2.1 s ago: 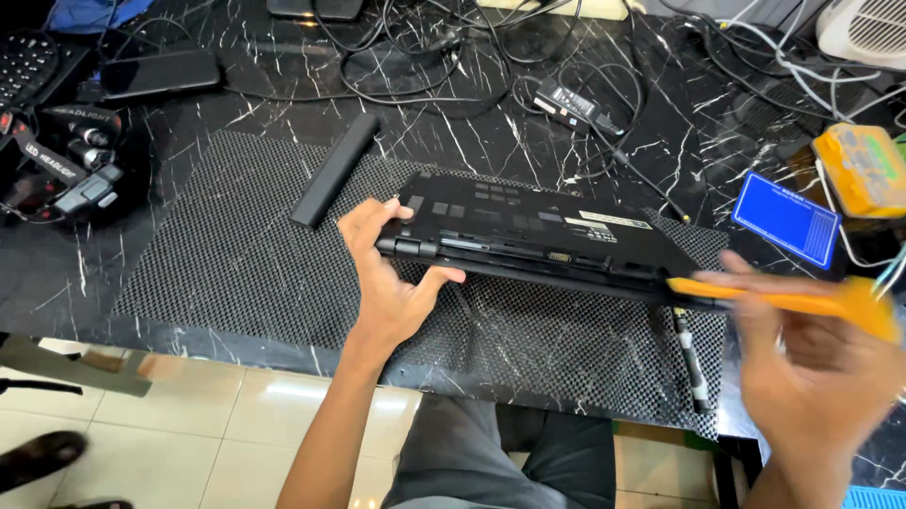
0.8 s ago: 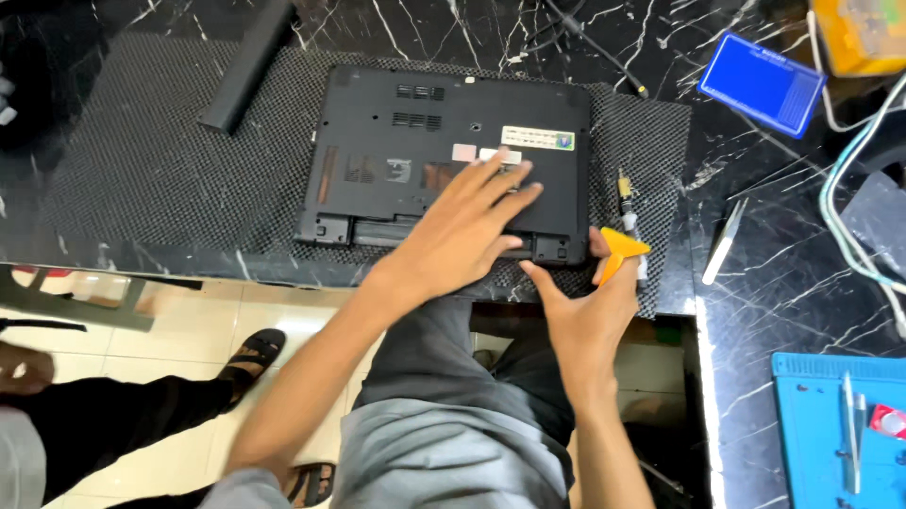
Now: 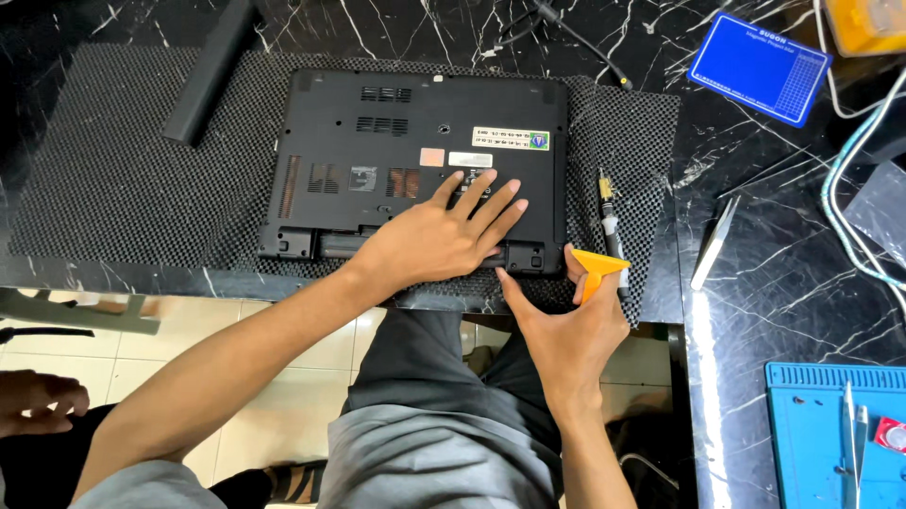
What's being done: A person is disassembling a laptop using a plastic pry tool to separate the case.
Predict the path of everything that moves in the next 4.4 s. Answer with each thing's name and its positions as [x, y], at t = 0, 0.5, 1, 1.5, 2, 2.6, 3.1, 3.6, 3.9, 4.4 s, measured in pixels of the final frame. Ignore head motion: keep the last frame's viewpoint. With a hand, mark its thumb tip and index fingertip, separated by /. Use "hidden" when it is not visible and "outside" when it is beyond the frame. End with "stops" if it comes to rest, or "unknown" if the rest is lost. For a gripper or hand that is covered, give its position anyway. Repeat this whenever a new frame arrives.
black laptop: [418, 170] [418, 170] [418, 168] [398, 101] outside [255, 2] [301, 26] [270, 0] [302, 18] outside
yellow plastic pry tool: [593, 276] [580, 262] [583, 276] [539, 276] [325, 183] outside outside outside hidden hidden
left hand: [497, 249]/[524, 204] [524, 218]/[516, 155] [571, 77]/[523, 78] outside outside outside outside outside outside outside
right hand: [501, 279]/[571, 262] [499, 291]/[565, 298] [499, 281]/[563, 288] [397, 223]/[493, 225] [149, 183]/[283, 214] [250, 48]/[341, 14] unknown

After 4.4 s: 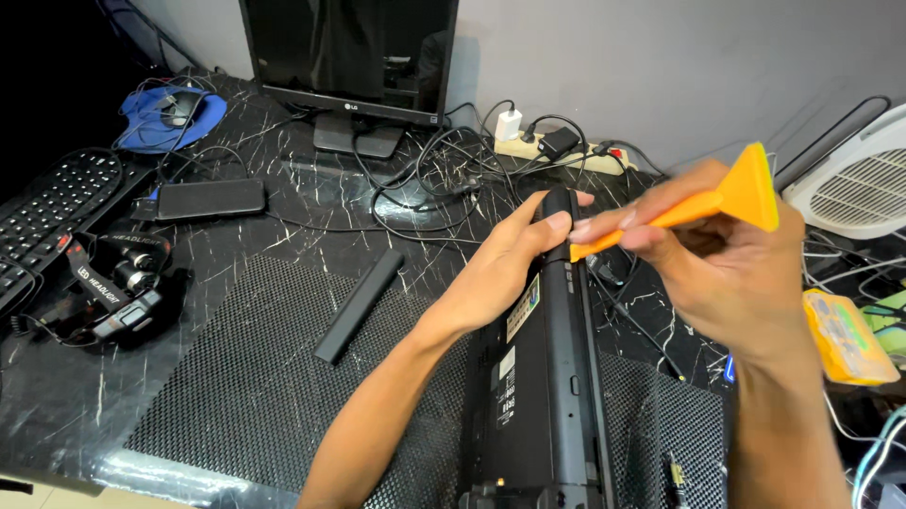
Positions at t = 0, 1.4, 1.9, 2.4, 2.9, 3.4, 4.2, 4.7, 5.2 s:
black laptop: [541, 370] [541, 362] [551, 361] [540, 360] [542, 357] [549, 357] [581, 400] [579, 404] [581, 412]
yellow plastic pry tool: [682, 211] [731, 196] [688, 162] [641, 138] [647, 135] [698, 117] [725, 278] [730, 287] [726, 289]
left hand: [562, 216]/[594, 201] [563, 211]/[596, 200] [563, 215]/[600, 222] [565, 219]/[587, 200] [562, 218]/[591, 220] [565, 221]/[587, 230] [607, 245]/[591, 220] [614, 244]/[595, 230] [622, 244]/[591, 239]
right hand: [626, 233]/[633, 228] [698, 193]/[707, 191] [654, 167]/[647, 171] [596, 160]/[604, 168] [603, 149]/[572, 173] [667, 118]/[663, 128] [640, 297]/[699, 303] [652, 303]/[707, 318] [631, 326]/[715, 323]

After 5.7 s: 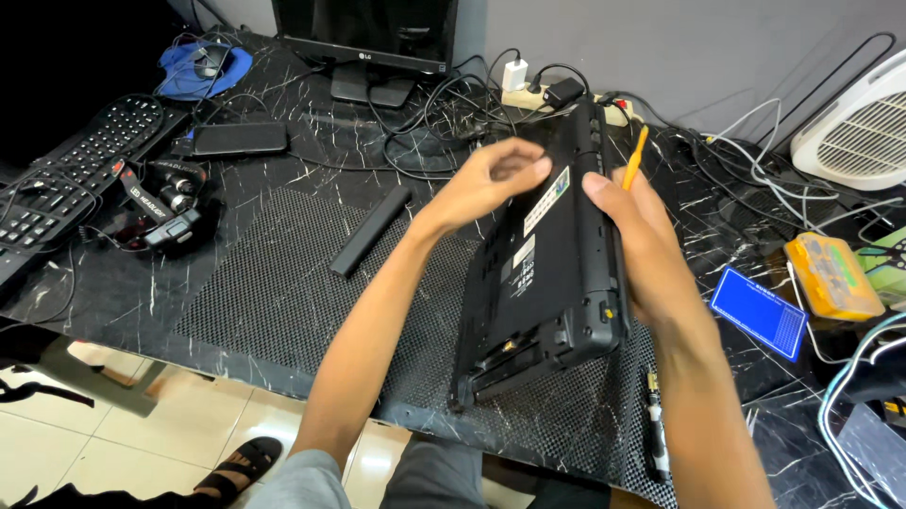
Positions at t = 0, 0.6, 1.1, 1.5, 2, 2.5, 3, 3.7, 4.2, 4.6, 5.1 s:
black laptop: [541, 257] [571, 269] [570, 170] [524, 188] [485, 194] [488, 196] [463, 192] [409, 289] [414, 269] [396, 279] [400, 314]
yellow plastic pry tool: [634, 160] hidden hidden hidden hidden [580, 148] [498, 111] [533, 169] [512, 244] [535, 282] [487, 389]
left hand: [546, 170]/[546, 149] [545, 218]/[561, 180] [477, 174]/[437, 126] [462, 239]/[416, 194] [413, 228]/[370, 184] [432, 233]/[387, 180] [463, 283]/[427, 271] [419, 305]/[424, 257] [422, 294]/[413, 251] [423, 293]/[420, 246] [422, 294]/[422, 260]
right hand: [592, 179]/[604, 192] [545, 326]/[604, 319] [632, 158]/[661, 130] [593, 149]/[560, 121] [539, 152]/[540, 137] [550, 147]/[574, 168] [476, 152]/[460, 175] [492, 170]/[502, 118] [417, 296]/[486, 255] [532, 282]/[516, 282] [460, 381]/[464, 355]

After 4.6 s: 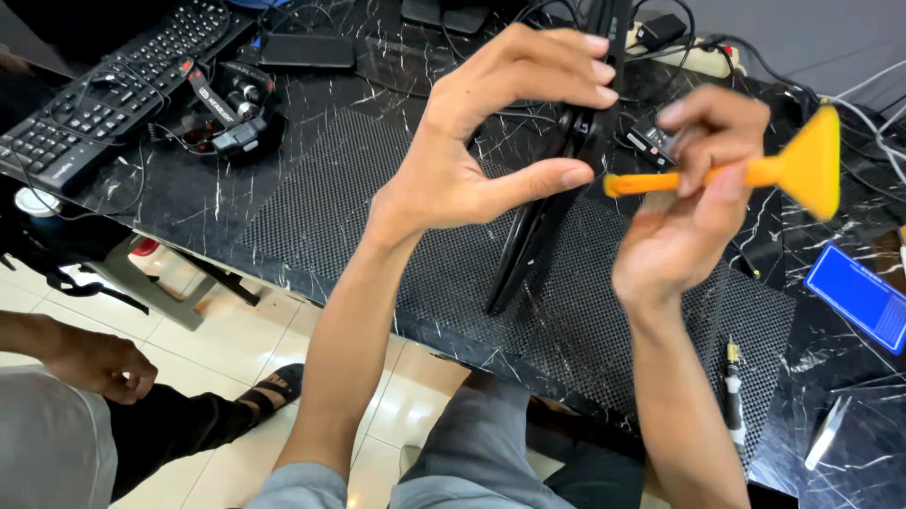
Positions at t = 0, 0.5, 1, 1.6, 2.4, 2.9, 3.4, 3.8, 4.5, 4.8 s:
black laptop: [559, 148] [557, 195] [537, 217] [539, 216] [525, 203] [518, 196] [520, 197] [508, 196] [494, 179] [435, 165]
yellow plastic pry tool: [729, 175] [639, 304] [549, 323] [524, 350] [538, 361] [596, 275] [727, 305] [729, 316] [574, 236] [558, 211]
left hand: [593, 168]/[603, 105] [595, 169]/[607, 121] [590, 169]/[598, 119] [590, 167]/[584, 81] unknown
right hand: [739, 168]/[685, 183] [609, 290]/[608, 264] [534, 308]/[529, 289] [505, 336]/[508, 340] [522, 351]/[513, 349] [572, 302]/[607, 267] [657, 311]/[728, 314] [657, 339]/[741, 323] [543, 239]/[550, 239] [523, 209]/[533, 217]

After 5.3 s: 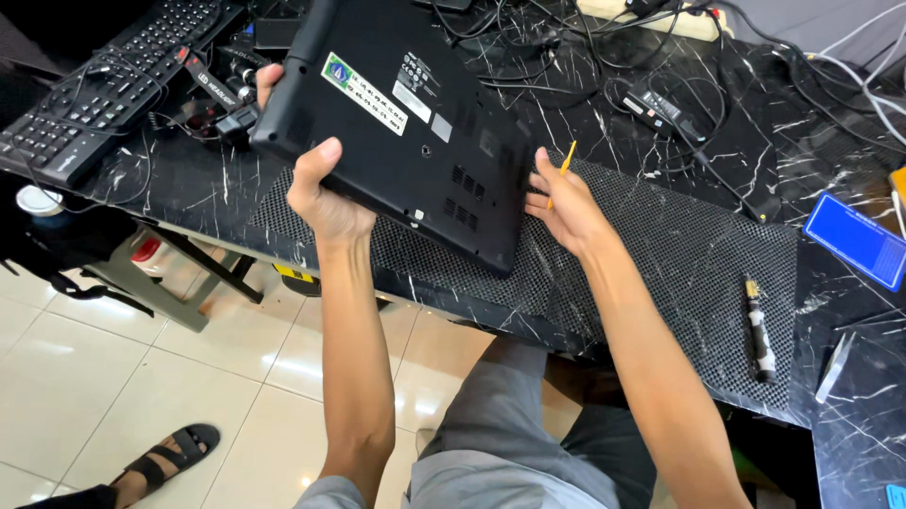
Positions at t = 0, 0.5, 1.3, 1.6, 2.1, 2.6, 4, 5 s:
black laptop: [413, 134] [498, 158] [601, 226] [596, 224] [595, 227] [594, 236] stops
yellow plastic pry tool: [562, 171] [686, 178] [770, 231] [757, 228] [746, 224] [742, 231] [728, 292] [717, 305]
left hand: [338, 119]/[290, 64] [425, 163]/[373, 105] [537, 231]/[479, 175] [543, 250]/[476, 178] [536, 288]/[474, 187] [530, 300]/[479, 206] [519, 298]/[477, 211] [520, 288]/[472, 203]
right hand: [539, 145]/[545, 164] [648, 152]/[649, 171] [720, 215]/[734, 238] [705, 212]/[721, 236] [704, 214]/[723, 238] [692, 221]/[721, 239] [660, 331]/[716, 318] [659, 326]/[708, 332]

